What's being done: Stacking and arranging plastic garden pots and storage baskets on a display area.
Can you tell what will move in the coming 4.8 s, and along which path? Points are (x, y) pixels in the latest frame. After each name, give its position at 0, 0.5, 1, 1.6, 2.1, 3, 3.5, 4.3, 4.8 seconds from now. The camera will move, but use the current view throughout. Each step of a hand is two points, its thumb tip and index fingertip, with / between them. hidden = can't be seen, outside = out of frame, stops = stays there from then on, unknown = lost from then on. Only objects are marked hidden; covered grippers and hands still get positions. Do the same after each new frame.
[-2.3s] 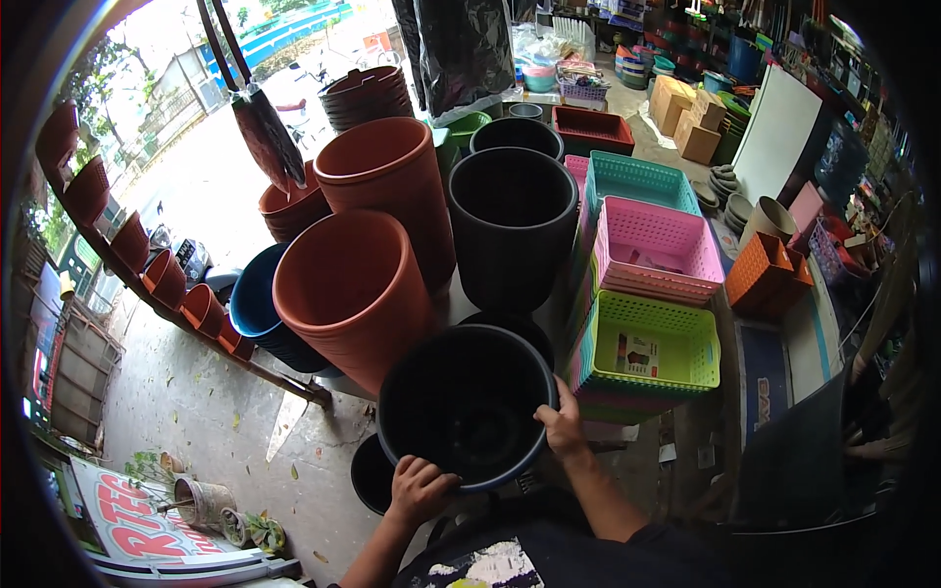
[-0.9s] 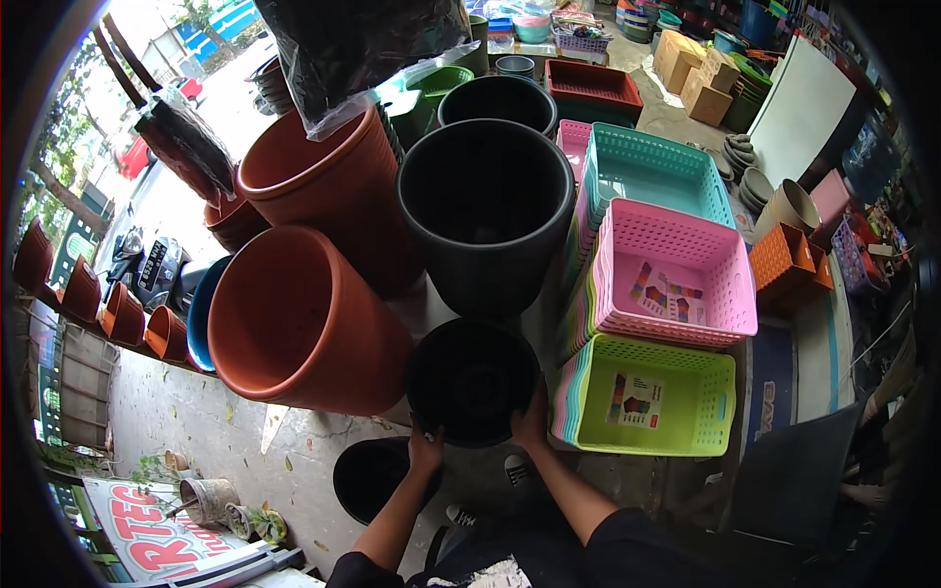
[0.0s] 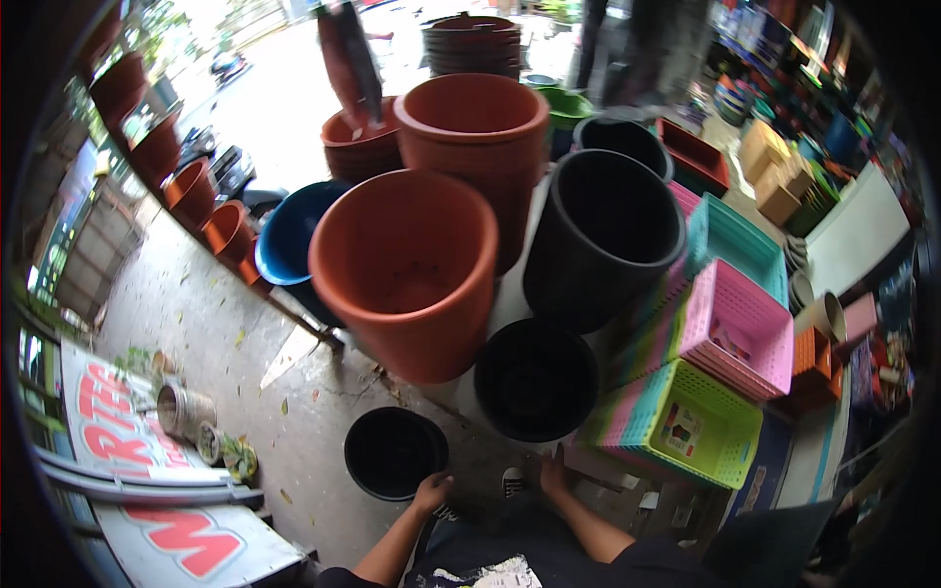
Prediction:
black plastic garden pot: (396, 453) (396, 453) (387, 454) (382, 454) (373, 477) (400, 503) (375, 528) (359, 540) (346, 538)
left hand: (453, 478)/(449, 473) (392, 497)/(382, 494) (386, 493)/(372, 488) (383, 489)/(370, 487) (363, 487)/(353, 477) (355, 520)/(330, 477) (324, 546)/(302, 500) (308, 537)/(304, 510) (330, 545)/(318, 516)
right hand: (541, 455)/(549, 446) (476, 482)/(487, 476) (459, 458)/(480, 450) (452, 459)/(469, 439) (447, 478)/(455, 448) (509, 469)/(521, 430) (493, 468)/(488, 435) (456, 488)/(448, 469) (447, 492)/(448, 461)

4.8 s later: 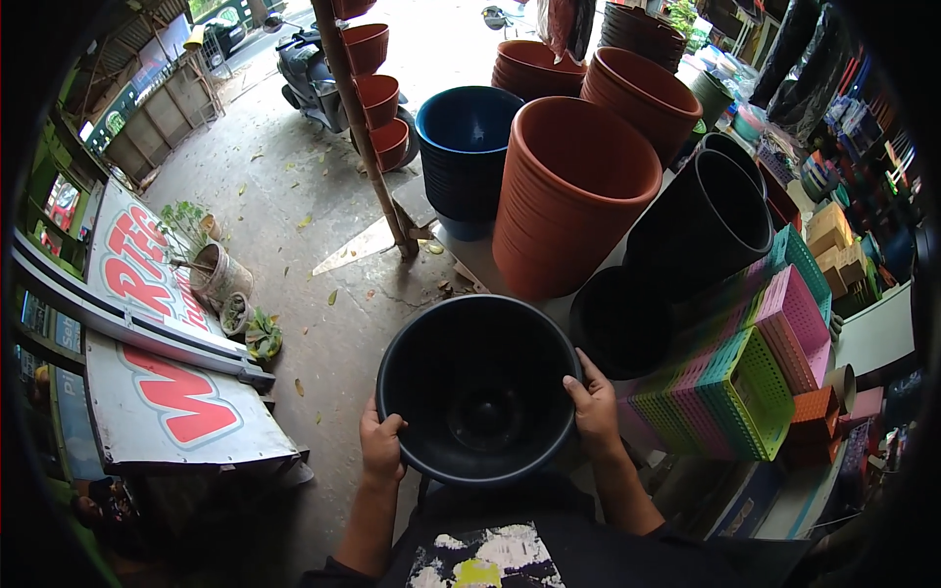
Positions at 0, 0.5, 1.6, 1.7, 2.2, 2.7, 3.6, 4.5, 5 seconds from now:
black plastic garden pot: (479, 391) (463, 373) (519, 392) (541, 397) (599, 405) (585, 384) (567, 383) (605, 388) (639, 344)
left hand: (402, 421)/(398, 386) (468, 467)/(470, 427) (463, 405)/(466, 404) (483, 408)/(487, 406) (557, 388)/(563, 377) (508, 343)/(527, 345) (505, 359)/(524, 356) (541, 381)/(538, 371) (565, 415)/(583, 404)
right hand: (566, 379)/(567, 352) (545, 386)/(558, 350) (579, 413)/(544, 395) (589, 424)/(560, 402) (636, 442)/(631, 418) (642, 422)/(622, 402) (685, 444)/(674, 405) (690, 420)/(657, 390) (660, 391)/(689, 360)

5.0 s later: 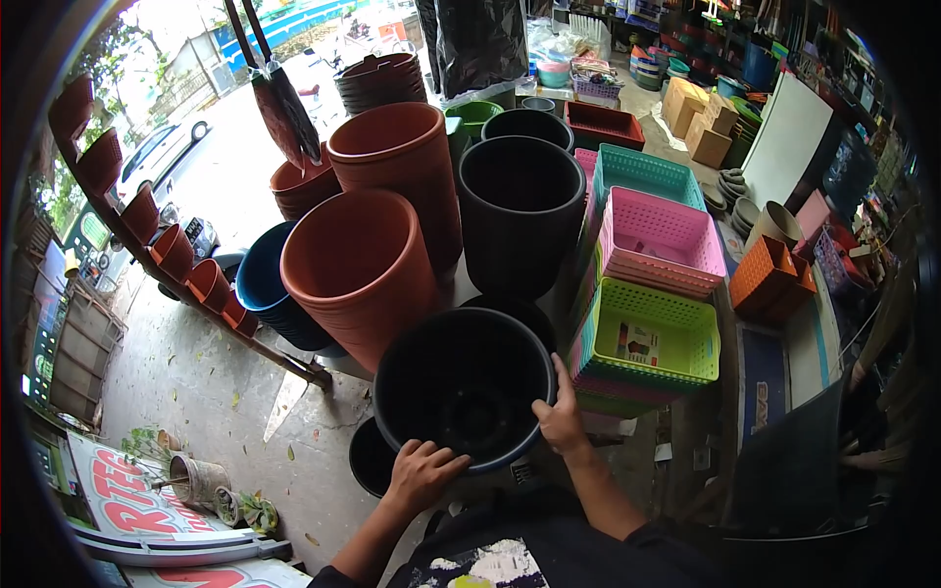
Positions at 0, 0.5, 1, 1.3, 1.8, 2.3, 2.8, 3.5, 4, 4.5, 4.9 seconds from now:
black plastic garden pot: (465, 390) (492, 343) stops
black plastic garden pot: (372, 459) (372, 459) (372, 459) (372, 459) (372, 459) (372, 459) (377, 454) (375, 448) (399, 445) (479, 444) (523, 467)
left hand: (454, 475)/(461, 459) (447, 399)/(419, 377) (457, 384)/(436, 361) (462, 384)/(441, 367) (463, 383)/(441, 368) (437, 467)/(429, 465) (393, 500)/(381, 498) (385, 490)/(375, 490) (379, 476)/(367, 457) (417, 472)/(383, 423) (429, 478)/(397, 436)
right hand: (537, 403)/(552, 356) (547, 379)/(568, 342) (541, 376)/(562, 348) (541, 378)/(561, 349) unknown

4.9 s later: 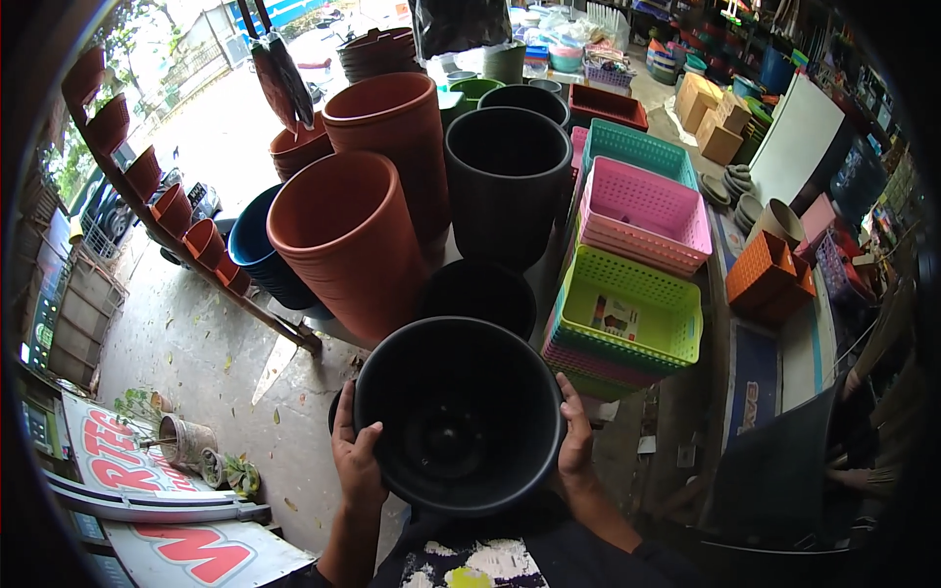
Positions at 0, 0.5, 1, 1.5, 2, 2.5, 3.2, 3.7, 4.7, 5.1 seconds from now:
black plastic garden pot: (459, 416) (476, 424) (490, 411) (473, 402) (461, 409) (485, 416) (454, 417) (456, 420) (456, 421) (461, 427)
left hand: (378, 427)/(354, 383) (387, 427)/(372, 393) (409, 444)/(383, 402) (394, 444)/(358, 397) (459, 481)/(457, 468) (439, 445)/(442, 447) (395, 430)/(410, 421) (378, 435)/(411, 428) (396, 430)/(416, 424) (376, 424)/(401, 424)
right hand: (566, 409)/(555, 377) (572, 403)/(564, 382) (570, 401)/(577, 367) (550, 404)/(557, 366) (522, 383)/(525, 361) (546, 420)/(516, 422) (535, 402)/(517, 396) (521, 422)/(509, 436) (510, 421)/(516, 393) (505, 424)/(510, 394)

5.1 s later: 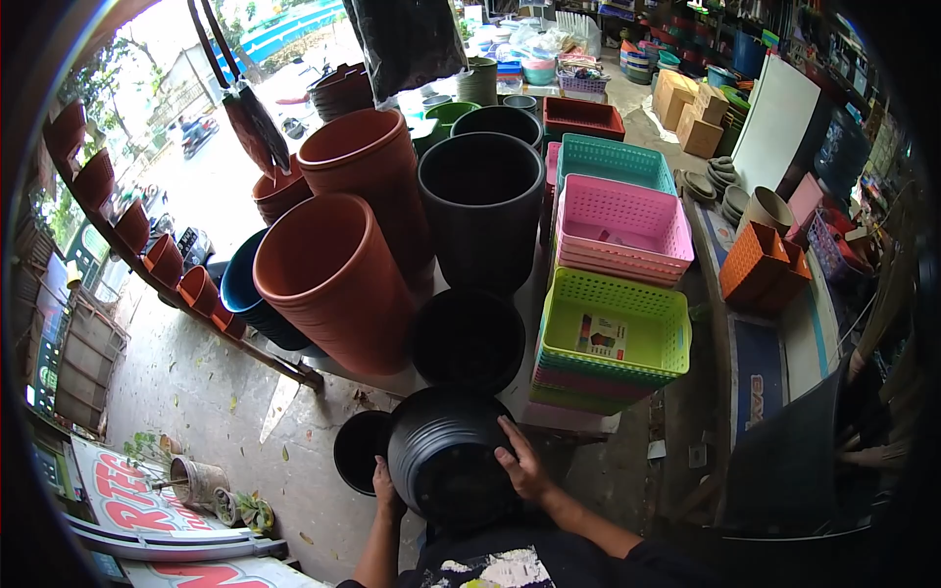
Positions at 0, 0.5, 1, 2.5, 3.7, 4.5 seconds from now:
black plastic garden pot: (456, 457) (450, 438) (412, 379) (451, 306) (471, 344) (468, 340)
left hand: (376, 457)/(402, 456) (382, 454)/(389, 460) (410, 462)/(413, 457) (395, 347)/(376, 317) (436, 377)/(410, 351) (373, 494)/(369, 494)
right hand: (498, 452)/(502, 421) (520, 410)/(508, 405) (476, 391)/(499, 347) (507, 347)/(534, 302) (512, 378)/(538, 348) (453, 454)/(465, 454)

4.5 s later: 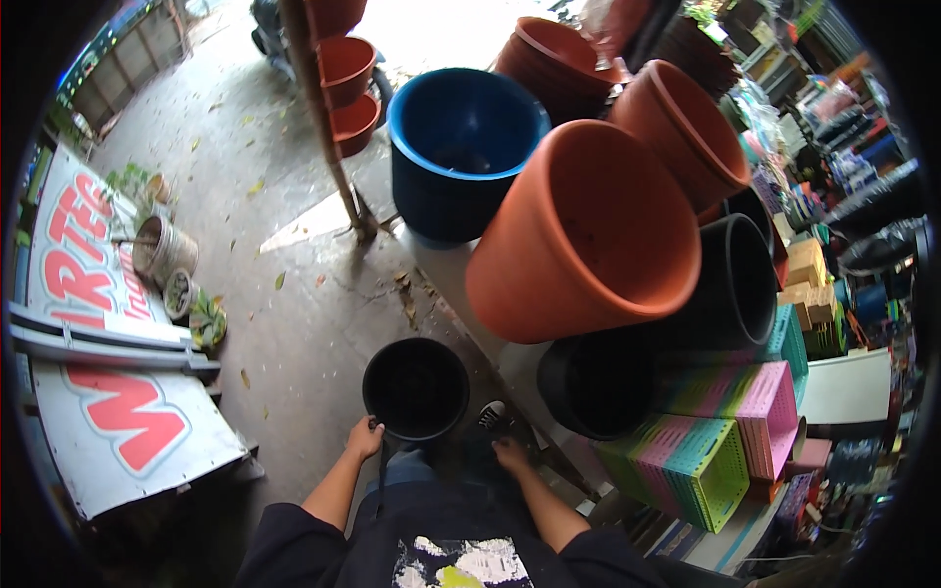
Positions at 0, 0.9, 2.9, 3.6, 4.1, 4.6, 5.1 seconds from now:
black plastic garden pot: (416, 388) (411, 390) (557, 480) (548, 476) (513, 468) (498, 449) (473, 421)
left hand: (385, 425)/(375, 416) (383, 428)/(369, 415) (440, 462)/(427, 418) (433, 486)/(400, 429) (425, 506)/(387, 448) (476, 523)/(475, 499) (443, 466)/(438, 461)
right hand: (493, 441)/(496, 441) (464, 412)/(491, 403) (611, 487)/(636, 441) (602, 489)/(635, 428) (560, 465)/(581, 417) (553, 436)/(564, 397) (543, 413)/(527, 400)

